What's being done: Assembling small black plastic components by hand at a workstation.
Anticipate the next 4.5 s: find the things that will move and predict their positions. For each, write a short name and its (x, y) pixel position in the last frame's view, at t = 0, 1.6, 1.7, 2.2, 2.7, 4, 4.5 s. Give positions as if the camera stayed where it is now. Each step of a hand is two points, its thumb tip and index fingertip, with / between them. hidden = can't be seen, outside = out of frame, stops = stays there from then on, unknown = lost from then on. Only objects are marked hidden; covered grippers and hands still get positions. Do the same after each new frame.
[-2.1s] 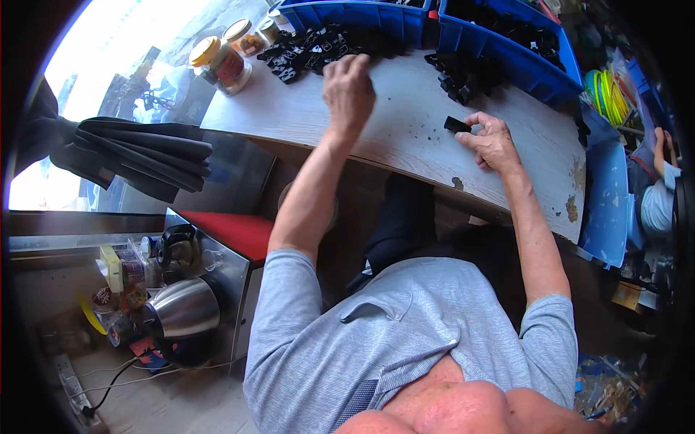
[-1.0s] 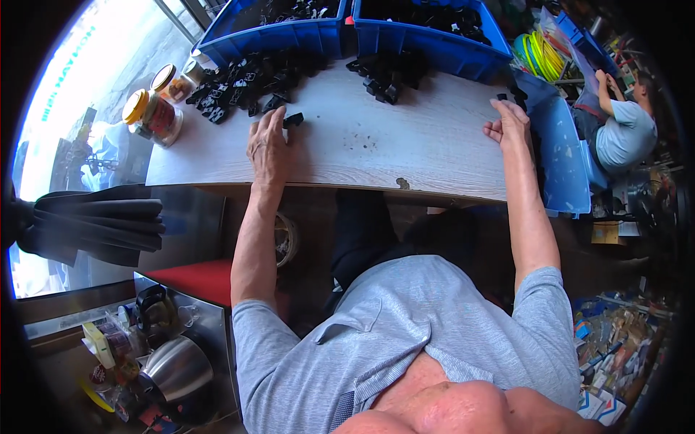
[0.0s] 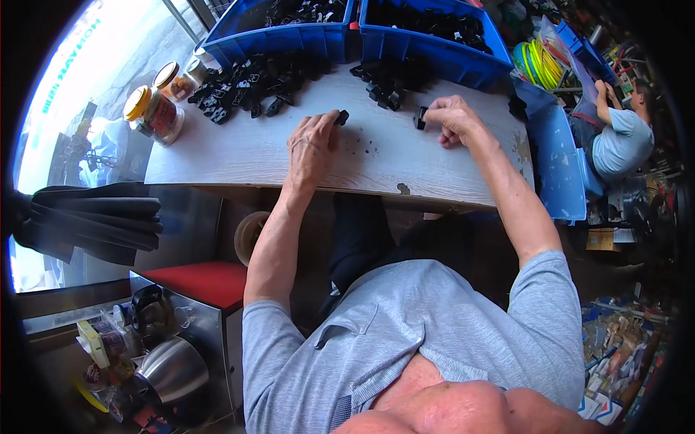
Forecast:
small black plastic insert: (342, 117) (417, 134) hidden hidden hidden hidden hidden
black plastic clip housing: (420, 117) (424, 135) (410, 135) (455, 107) hidden hidden hidden
small black plastic insert: hidden hidden hidden hidden (333, 128) (380, 123) (417, 130)
black plastic clip housing: hidden hidden hidden hidden hidden (413, 124) (425, 132)
left hand: (334, 129)/(336, 113) (402, 144)/(414, 127) (387, 134)/(393, 114) (293, 122)/(294, 107) (330, 131)/(328, 120) (372, 130)/(376, 116) (407, 139)/(418, 128)
right hand: (425, 114)/(428, 115) (416, 142)/(414, 134) (414, 141)/(415, 133) (454, 115)/(457, 114) (426, 100)/(432, 98) (411, 135)/(421, 125) (416, 141)/(414, 131)

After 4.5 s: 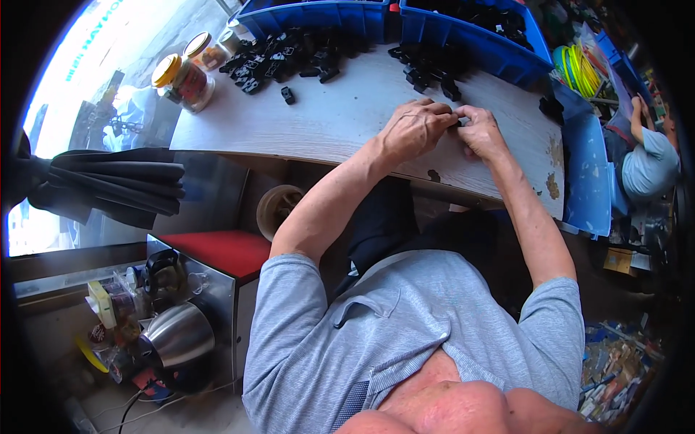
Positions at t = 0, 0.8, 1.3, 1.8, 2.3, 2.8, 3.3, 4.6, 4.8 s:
black plastic clip housing: (462, 122) (528, 105) hidden hidden hidden hidden hidden hidden hidden
small black plastic insert: (288, 95) (288, 95) (288, 95) (288, 95) (288, 95) (344, 97) (345, 91) (463, 135) (464, 134)
black plastic clip housing: (450, 89) (450, 89) (450, 89) (454, 94) (464, 106) (470, 127) (468, 126) (468, 137) (469, 136)
left hand: (442, 126)/(455, 117) (301, 98)/(300, 83) (338, 112)/(343, 87) (392, 109)/(392, 93) (392, 109)/(391, 93) (337, 96)/(329, 97) (340, 95)/(332, 89) (444, 147)/(464, 131) (442, 138)/(457, 121)
right hand: (452, 129)/(450, 118) (522, 104)/(526, 106) (451, 88)/(463, 81) (454, 88)/(460, 84) (466, 99)/(469, 97) (472, 122)/(472, 120) (467, 133)/(474, 125) (458, 144)/(455, 133) (460, 143)/(460, 132)

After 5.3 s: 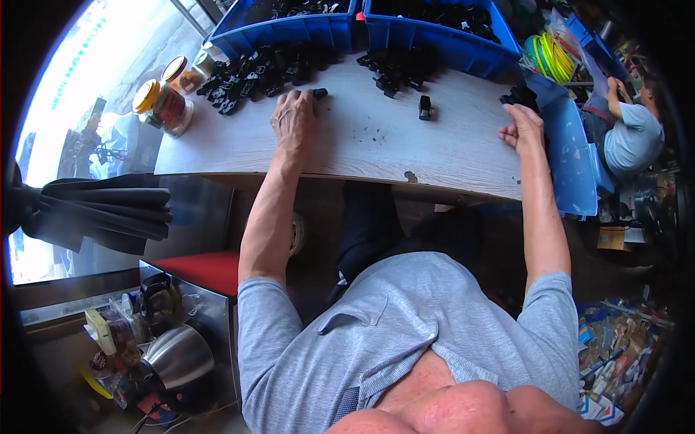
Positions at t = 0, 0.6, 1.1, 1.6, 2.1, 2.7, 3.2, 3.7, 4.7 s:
black plastic clip housing: (425, 107) (425, 107) (420, 114) (423, 115) (419, 116) (416, 118) (492, 96) hidden hidden
small black plastic insert: (319, 94) (358, 104) (412, 113) (418, 115) (414, 116) hidden hidden hidden hidden
small black plastic insert: hidden hidden hidden hidden hidden hidden (289, 97) (331, 99) (407, 101)
left hand: (310, 103)/(306, 95) (349, 118)/(354, 100) (407, 120)/(413, 106) (408, 120)/(419, 109) (402, 121)/(415, 108) (379, 107)/(379, 87) (284, 109)/(285, 91) (324, 111)/(324, 100) (401, 104)/(406, 92)
right hand: (501, 106)/(507, 103) (434, 119)/(428, 91) (426, 122)/(423, 112) (427, 123)/(422, 111) (422, 123)/(415, 111) (421, 127)/(421, 115) (494, 96)/(498, 98) (420, 90)/(429, 81) (416, 113)/(415, 103)

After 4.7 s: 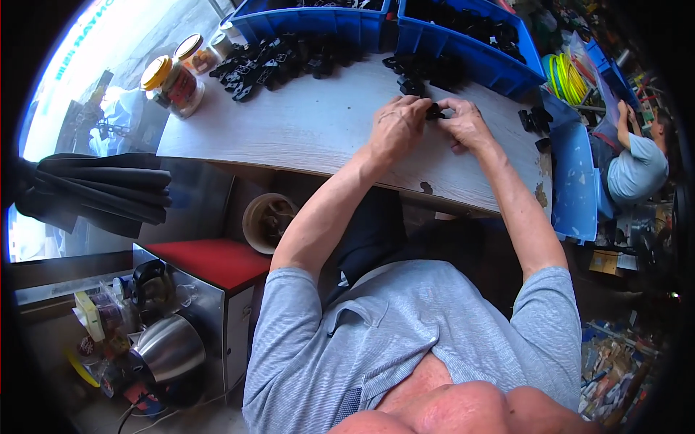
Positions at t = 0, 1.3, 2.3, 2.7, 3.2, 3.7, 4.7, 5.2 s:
black plastic clip housing: (437, 113) (498, 116) hidden hidden hidden hidden hidden hidden
small black plastic insert: hidden (326, 81) (357, 108) (372, 121) (373, 121) (411, 111) hidden hidden
black plastic clip housing: hidden hidden (412, 96) (415, 96) (413, 107) (418, 112) (465, 112) (538, 127)
left hand: (421, 112)/(428, 99) (321, 73)/(322, 56) (376, 142)/(391, 123) (364, 125)/(368, 113) (367, 130)/(370, 113) (401, 110)/(413, 98) (339, 108)/(338, 98) (331, 131)/(338, 104)
right hand: (435, 121)/(434, 111) (496, 120)/(499, 120) (426, 105)/(432, 89) (415, 100)/(419, 87) (421, 118)/(428, 107) (423, 122)/(421, 110) (464, 122)/(469, 117) (536, 125)/(540, 129)

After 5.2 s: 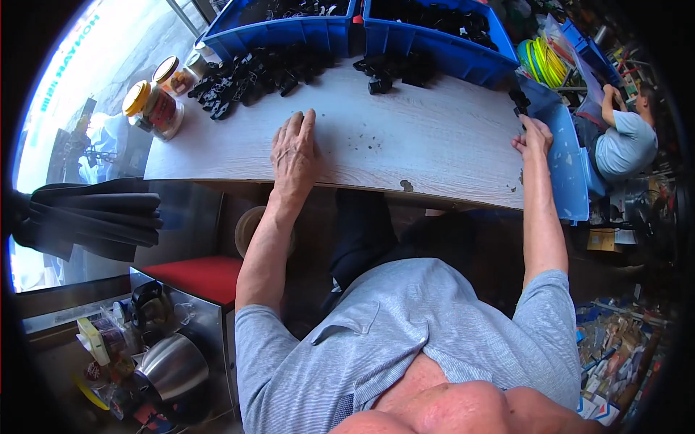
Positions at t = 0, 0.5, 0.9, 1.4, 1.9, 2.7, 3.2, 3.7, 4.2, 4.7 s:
small black plastic insert: hidden hidden (340, 116) (344, 119) (396, 122) (410, 123) (401, 122) hidden hidden hidden
black plastic clip housing: hidden hidden (409, 87) (414, 91) (405, 121) (415, 124) (408, 121) (403, 117) (423, 113) hidden
left hand: (310, 139)/(315, 113) (334, 131)/(339, 107) (332, 133)/(337, 108) (336, 131)/(339, 112) (386, 122)/(395, 108) (396, 134)/(412, 114) (391, 129)/(402, 112) (287, 92)/(287, 86) (289, 94)/(290, 89) (337, 122)/(327, 110)
right hand: (516, 113)/(522, 116) (422, 89)/(430, 75) (416, 86)/(420, 76) (410, 98)/(416, 86) (404, 132)/(403, 119) (408, 133)/(405, 122) (405, 130)/(404, 119) (405, 127)/(411, 117) (423, 120)/(430, 117) (509, 111)/(512, 114)

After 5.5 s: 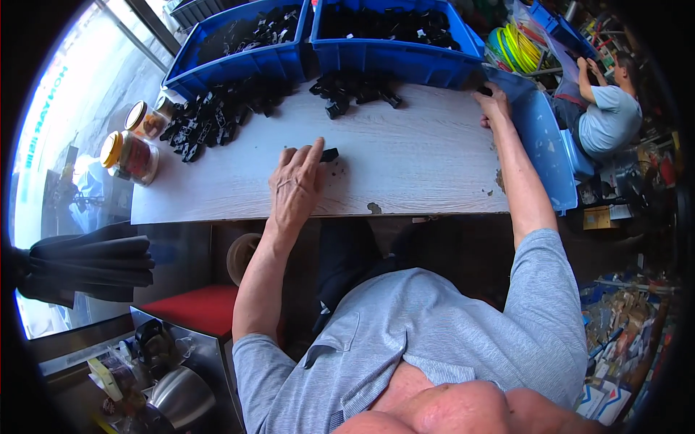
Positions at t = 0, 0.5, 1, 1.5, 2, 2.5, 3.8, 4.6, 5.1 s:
small black plastic insert: (328, 155) (327, 154) (333, 148) (321, 142) (359, 131) (362, 132) hidden hidden hidden
black plastic clip housing: (392, 100) (392, 100) (389, 101) (370, 123) (362, 131) (362, 134) (471, 105) hidden hidden
small black plastic insert: hidden hidden hidden hidden hidden hidden (273, 124) (313, 132) (310, 134)
black plastic clip housing: hidden hidden hidden hidden hidden hidden hidden (391, 84) (393, 113)
left hand: (319, 165)/(320, 145) (321, 165)/(321, 147) (329, 160)/(330, 142) (316, 153)/(316, 137) (355, 135)/(356, 120) (356, 139)/(357, 125) (270, 134)/(273, 121) (307, 144)/(309, 129) (304, 145)/(306, 131)
right hand: (474, 92)/(484, 84) (501, 98)/(506, 102) (394, 98)/(401, 101) (380, 128)/(387, 123) (376, 136)/(374, 119) (370, 141)/(365, 129) (468, 107)/(472, 108) (383, 83)/(393, 75) (402, 112)/(407, 114)

